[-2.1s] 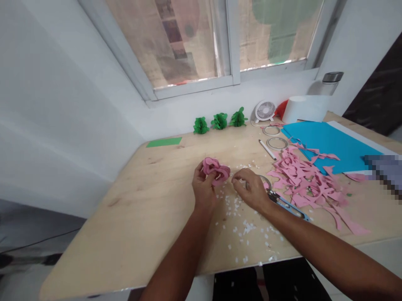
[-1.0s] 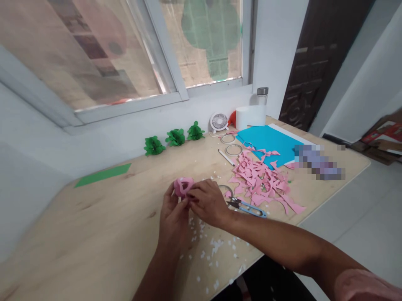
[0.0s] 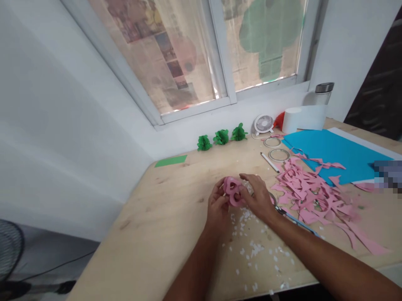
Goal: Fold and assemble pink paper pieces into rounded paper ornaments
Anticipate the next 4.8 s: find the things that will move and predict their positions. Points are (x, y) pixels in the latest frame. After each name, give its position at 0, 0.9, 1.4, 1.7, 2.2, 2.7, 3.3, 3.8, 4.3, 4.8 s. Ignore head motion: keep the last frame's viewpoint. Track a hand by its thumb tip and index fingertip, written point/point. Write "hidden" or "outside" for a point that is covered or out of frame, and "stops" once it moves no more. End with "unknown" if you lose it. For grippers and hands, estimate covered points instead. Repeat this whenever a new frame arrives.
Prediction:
pink layered paper ornament: (234, 191) (231, 187) (235, 188) (233, 186) (234, 187) (232, 184) (230, 185) stops
left hand: (231, 197)/(227, 180) (235, 197)/(229, 179) (240, 200)/(231, 178) (235, 198)/(229, 177) (237, 200)/(227, 177) (233, 197)/(225, 175) (227, 195)/(221, 176) (229, 195)/(222, 176) (229, 196)/(221, 177) (232, 191)/(222, 176)
right hand: (241, 188)/(239, 177) (239, 193)/(235, 184) (240, 191)/(235, 184) (240, 191)/(236, 185) (240, 192)/(235, 185) (238, 196)/(233, 184) (238, 192)/(235, 185) (237, 189)/(235, 184) (236, 191)/(235, 184) (236, 195)/(234, 183)

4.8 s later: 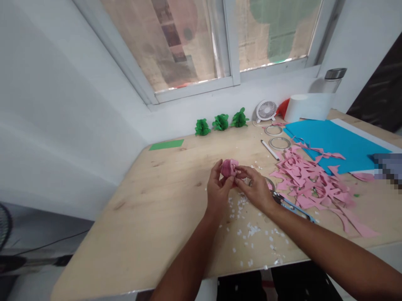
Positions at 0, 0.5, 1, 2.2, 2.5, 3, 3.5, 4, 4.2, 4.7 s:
left hand: (233, 176)/(222, 161) (229, 175)/(218, 161) (223, 172)/(212, 161) (234, 179)/(213, 157) (236, 180)/(212, 156) (232, 181)/(213, 156) (232, 181)/(212, 157) (230, 182)/(215, 159) (230, 177)/(215, 160) (229, 175)/(218, 164)
right hand: (236, 180)/(234, 169) (235, 182)/(232, 169) (239, 179)/(236, 166) (241, 173)/(241, 176) (241, 172)/(242, 175) (240, 176)/(242, 175) (239, 177)/(240, 175) (237, 177)/(237, 173) (236, 179)/(236, 174) (235, 180)/(234, 180)

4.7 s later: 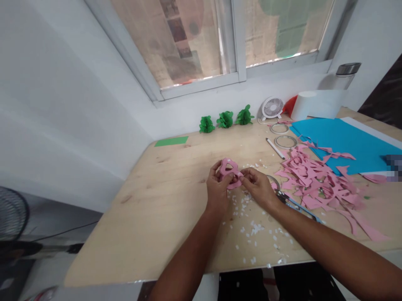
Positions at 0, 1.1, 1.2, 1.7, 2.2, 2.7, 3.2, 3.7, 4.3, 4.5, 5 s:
pink layered paper ornament: (231, 173) (232, 171) (232, 171) (236, 172) (235, 171) (237, 173) (239, 177) stops
left hand: (233, 172)/(223, 161) (234, 176)/(225, 162) (235, 176)/(226, 162) (237, 180)/(232, 163) (235, 180)/(229, 161) (239, 178)/(234, 162) (235, 173)/(233, 164) (235, 175)/(238, 165) (233, 177)/(241, 175) (237, 178)/(240, 174) (237, 177)/(241, 173)
right hand: (239, 178)/(238, 177) (242, 178)/(239, 177) (242, 177)/(240, 177) (240, 175)/(237, 178) (241, 175)/(237, 178) (245, 173)/(243, 175) (243, 174)/(243, 178) (244, 174)/(241, 176) (242, 175)/(242, 178) (241, 177)/(242, 183) (242, 178)/(242, 186)

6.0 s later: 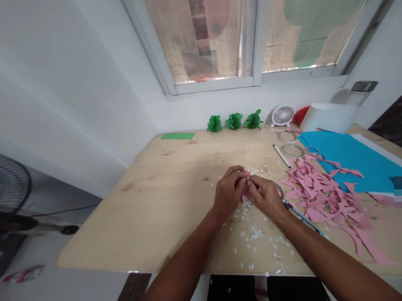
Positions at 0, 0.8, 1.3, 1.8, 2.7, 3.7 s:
pink layered paper ornament: (246, 184) (245, 182) (245, 176) (251, 174) stops
left hand: (243, 180)/(248, 179) (240, 176)/(243, 177) (224, 169)/(228, 168) (236, 179)/(241, 175) (248, 183)/(251, 181) (251, 184)/(253, 184)
right hand: (249, 184)/(252, 193) (249, 179)/(252, 190) (257, 170)/(260, 178) (261, 168)/(264, 176) (261, 170)/(261, 173) (259, 170)/(259, 174)

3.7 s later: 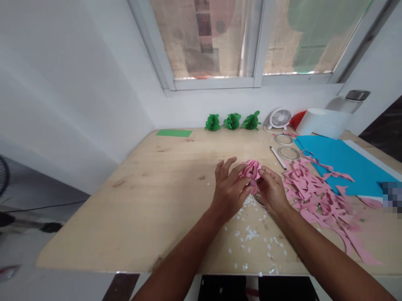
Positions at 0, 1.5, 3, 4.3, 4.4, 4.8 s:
pink layered paper ornament: (251, 175) (251, 174) (247, 176) (243, 183) stops
left hand: (249, 184)/(251, 184) (249, 183)/(251, 187) (232, 173)/(233, 173) (238, 179)/(244, 178) (236, 178)/(243, 177) (242, 180)/(246, 177)
right hand: (257, 171)/(257, 175) (256, 172)/(255, 178) (260, 170)/(259, 175) (247, 179)/(249, 190) stops

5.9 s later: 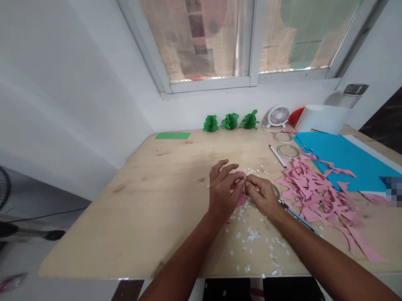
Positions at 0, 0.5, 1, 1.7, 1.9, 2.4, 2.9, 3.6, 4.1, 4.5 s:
left hand: (241, 180)/(244, 178) (240, 180)/(243, 180) (222, 169)/(222, 169) (222, 169)/(224, 168) (223, 170)/(224, 165) (241, 180)/(241, 170) (241, 181)/(241, 171) (239, 180)/(243, 179) stops

